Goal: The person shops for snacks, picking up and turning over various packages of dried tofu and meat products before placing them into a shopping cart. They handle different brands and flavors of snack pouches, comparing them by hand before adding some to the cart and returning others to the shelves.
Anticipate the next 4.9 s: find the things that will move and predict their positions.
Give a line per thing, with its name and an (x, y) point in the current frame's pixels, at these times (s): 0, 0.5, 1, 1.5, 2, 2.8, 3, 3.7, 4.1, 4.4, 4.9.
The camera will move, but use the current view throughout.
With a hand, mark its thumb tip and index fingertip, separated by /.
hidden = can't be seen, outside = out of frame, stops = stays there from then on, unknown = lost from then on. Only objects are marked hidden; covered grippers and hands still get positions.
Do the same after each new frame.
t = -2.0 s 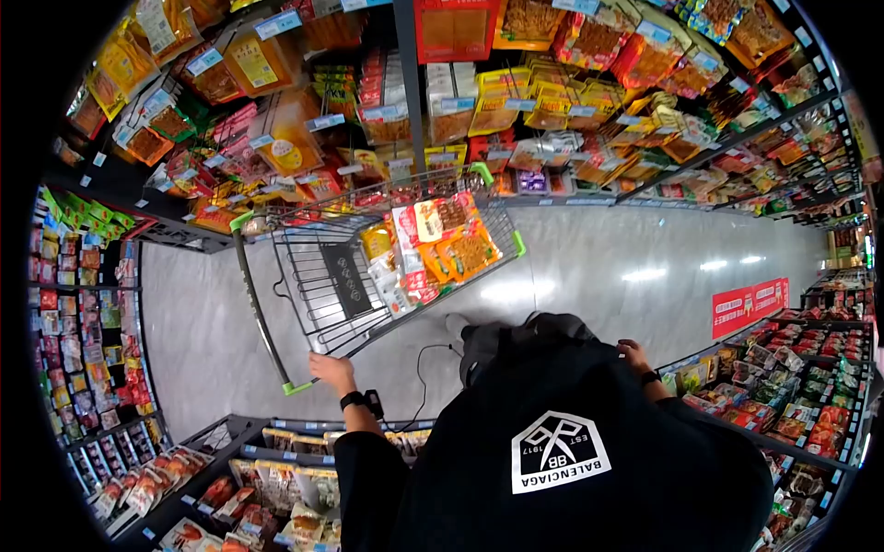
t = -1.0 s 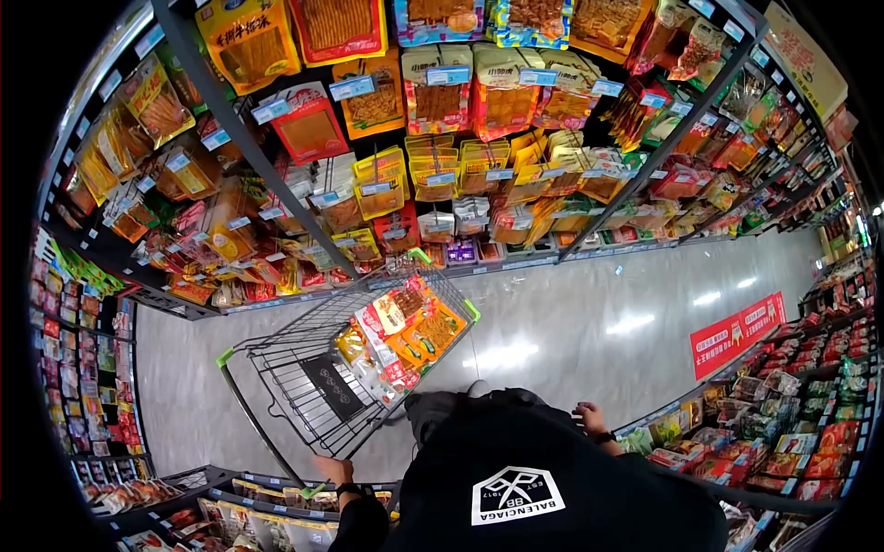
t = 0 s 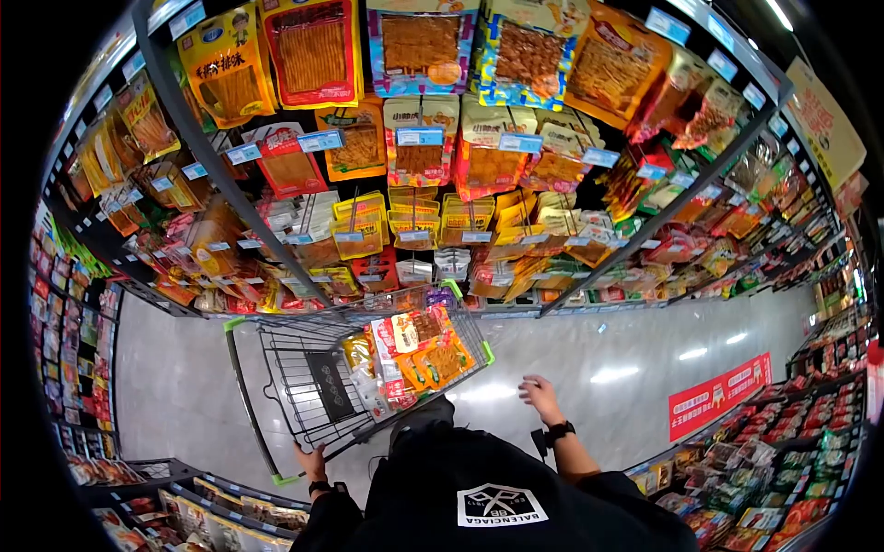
wire shopping cart with green corners: (359, 375) (363, 339) (382, 347) (382, 347) (382, 347) (382, 347) (382, 347) (382, 347) (382, 347) (363, 344) (364, 342)
orange-red tiger tofu pouch: hidden hidden hidden (514, 166) (516, 276) (464, 310) (450, 376) (480, 315) (469, 317) (459, 323) (455, 366)
orange-red tiger tofu pouch: (493, 152) (493, 152) (493, 152) (515, 166) (532, 259) (566, 238) (576, 231) (484, 300) (469, 310) (457, 319) (452, 363)
left hand: (322, 442)/(294, 435) (319, 401)/(291, 397) (386, 410)/(366, 405) (451, 393)/(431, 388) (527, 286)/(511, 272) (435, 333)/(436, 316) (437, 360)/(453, 333) (453, 326)/(460, 318) (460, 335)/(454, 330) (402, 378)/(390, 377) (375, 390)/(369, 392)
right hand: (524, 381)/(523, 375) (467, 209)/(463, 207) (477, 189)/(472, 194) (527, 199)/(516, 197) (557, 298)/(539, 279) (564, 225)/(545, 223) (575, 222)/(550, 227) (492, 286)/(483, 280) (476, 298)/(468, 287) (464, 314)/(465, 310) (456, 356)/(454, 353)

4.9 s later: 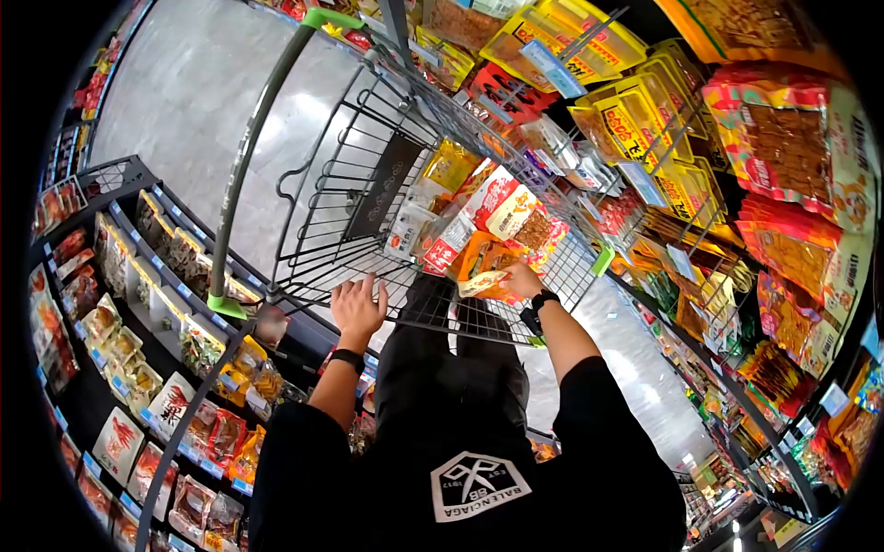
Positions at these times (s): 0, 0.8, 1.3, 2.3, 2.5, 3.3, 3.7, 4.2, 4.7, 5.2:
wire shopping cart with green corners: (414, 207) (449, 258) stops
orange-red tiger tofu pouch: (490, 283) (509, 289) (509, 289) (509, 289) (509, 289) (509, 289) hidden hidden hidden hidden
pink tiger tofu pouch: hidden hidden hidden hidden hidden (714, 321) (605, 378) (519, 355) (491, 353) (525, 314)
pink tiger tofu pouch: (798, 324) (798, 324) (798, 324) (799, 304) (797, 311) (747, 378) (653, 417) (649, 387) (597, 372) (544, 324)
left hand: (382, 281)/(372, 273) (448, 343)/(443, 332) (531, 431)/(536, 422) (516, 392)/(507, 381) (525, 404)/(517, 393) (616, 456)/(614, 444) (631, 518)/(643, 491) (528, 526)/(537, 505) (492, 504)/(501, 484) (571, 434)/(556, 415)
right hand: (502, 280)/(503, 271) (550, 420)/(553, 411) (541, 442)/(539, 436) (797, 365)/(806, 353) (800, 373)/(807, 359) (776, 444)/(781, 428) (708, 484)/(709, 473) (701, 486)/(696, 471) (660, 465)/(645, 450) (617, 379)/(611, 366)

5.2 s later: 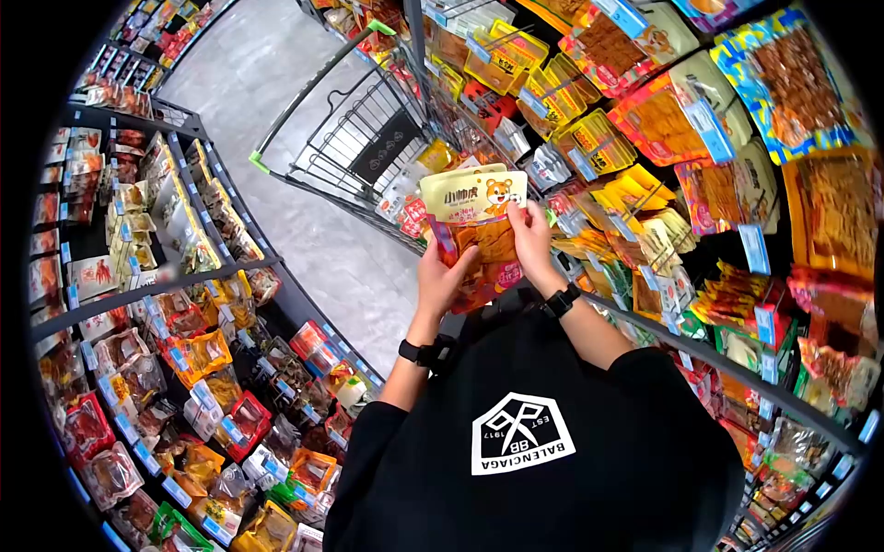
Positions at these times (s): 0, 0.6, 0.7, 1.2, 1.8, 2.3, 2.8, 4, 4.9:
wire shopping cart with green corners: (394, 159) (394, 159) (394, 159) (394, 159) (394, 159) (415, 185) (413, 226) (446, 255) (533, 350)
pink tiger tofu pouch: (470, 237) (488, 217) stops
pink tiger tofu pouch: (481, 235) (489, 215) stops
left hand: (471, 244)/(460, 226) (470, 281)/(464, 279) (463, 293)/(457, 292) (431, 300)/(427, 302) (323, 199)/(296, 196) (307, 176)/(306, 178) (296, 230)/(301, 235) (340, 258)/(329, 256) (518, 374)/(516, 366)
right hand: (511, 200)/(511, 204) (495, 202)/(503, 193) (494, 201)/(500, 193) (494, 221)/(495, 219) (553, 372)/(556, 368) (509, 447)/(510, 444) (517, 442)/(517, 438) (517, 438)/(514, 435) (534, 451)/(533, 447)

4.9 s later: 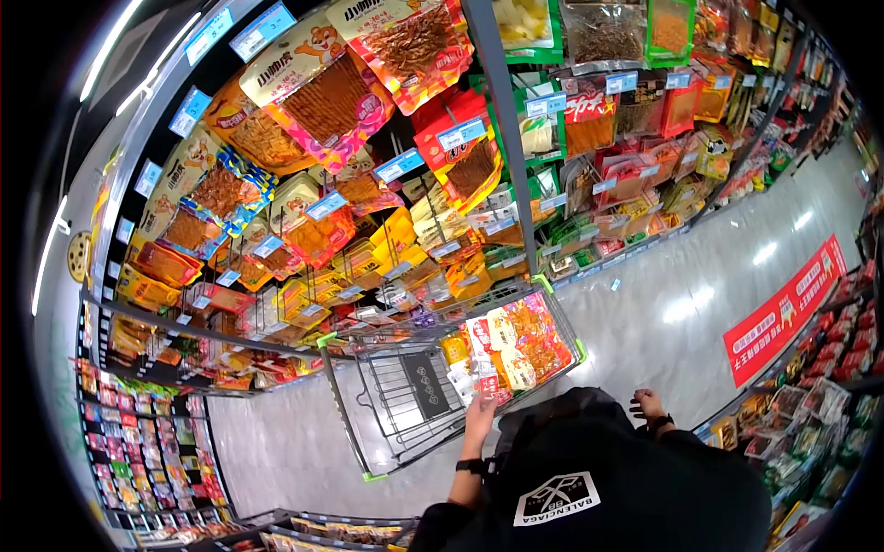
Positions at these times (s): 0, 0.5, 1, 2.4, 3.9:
wire shopping cart with green corners: (449, 379) (468, 368) stops
red and yellow snack pouch: (463, 152) (461, 155) (462, 150) (529, 339) (501, 349)
left hand: (492, 395)/(491, 392) (452, 192)/(436, 185) (462, 177)/(441, 171) (480, 337)/(493, 337) (488, 353)/(483, 351)
right hand: (636, 391)/(634, 390) (663, 392)/(662, 391) (660, 428)/(659, 427) (570, 325)/(556, 329) (568, 354)/(566, 331)

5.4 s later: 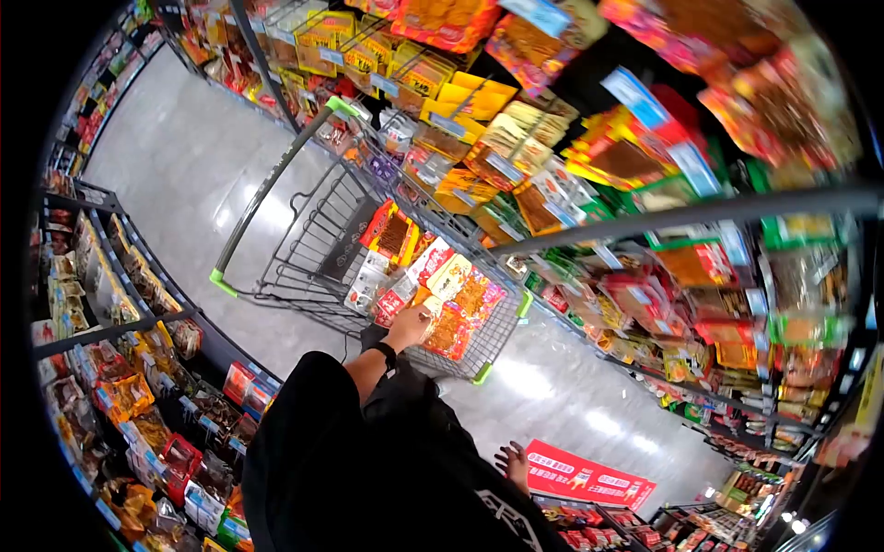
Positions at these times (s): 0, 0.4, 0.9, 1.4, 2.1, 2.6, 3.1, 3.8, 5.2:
green bamboo shoot pouch: (680, 209) (680, 209) (680, 209) (680, 209) (679, 209) (676, 202) (683, 211) (687, 331) (517, 329)
left hand: (429, 316)/(426, 313) (472, 414)/(472, 401) (489, 434)/(490, 418) (496, 396)/(493, 381) (471, 417)/(460, 404) (497, 425)/(484, 415) (497, 421)/(486, 411) (540, 407)/(529, 392) (503, 365)/(497, 341)
right hand: (508, 447)/(512, 439) (534, 462)/(534, 456) (542, 437)/(542, 428) (579, 390)/(581, 378) (679, 241)/(691, 233) (679, 229)/(690, 224) (689, 235)/(687, 227) (700, 353)/(699, 339) (551, 343)/(546, 325)

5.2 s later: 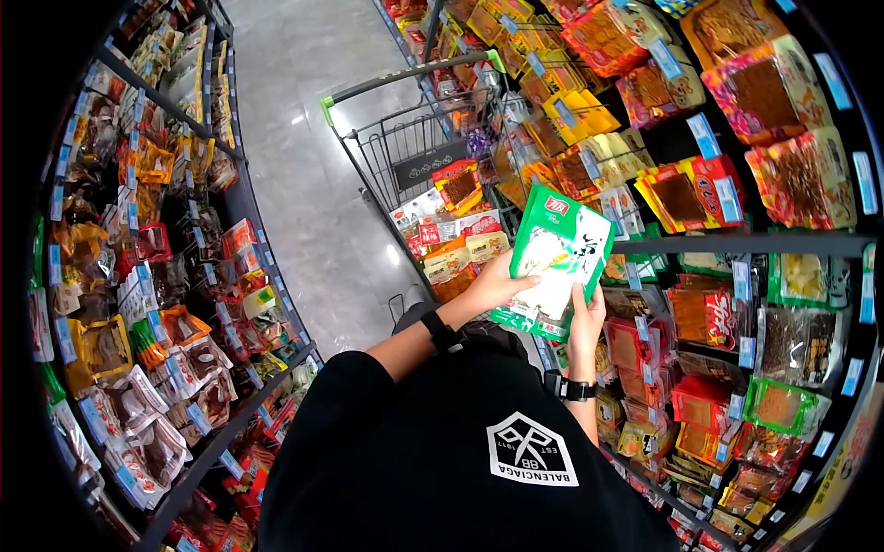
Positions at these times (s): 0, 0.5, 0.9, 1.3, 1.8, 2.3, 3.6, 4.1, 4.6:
green bamboo shoot pouch: (555, 262) (430, 204) (410, 204) (413, 200) (417, 204) (417, 204) (417, 204) (417, 204) hidden
red and clear spicy strip pouch: hidden hidden hidden hidden hidden hidden (698, 363) (643, 387) (539, 365)
red and clear spicy strip pouch: (702, 315) (702, 315) (702, 315) (702, 315) (702, 315) (702, 315) (695, 360) (652, 390) (688, 405)
left hand: (538, 272)/(540, 255) (425, 212)/(421, 212) (401, 209)/(398, 208) (408, 198)/(404, 195) (474, 301)/(472, 293) (513, 357)/(512, 343) (553, 392)/(553, 379) (632, 397)/(635, 380) (559, 360)/(572, 369)
right hand: (579, 281)/(579, 271) (544, 340)/(550, 333) (539, 397)/(543, 396) (541, 398)/(544, 396) (553, 387)/(555, 380) (608, 383)/(616, 375) (709, 372)/(708, 365) (683, 401)/(679, 392) (692, 396)/(691, 385)

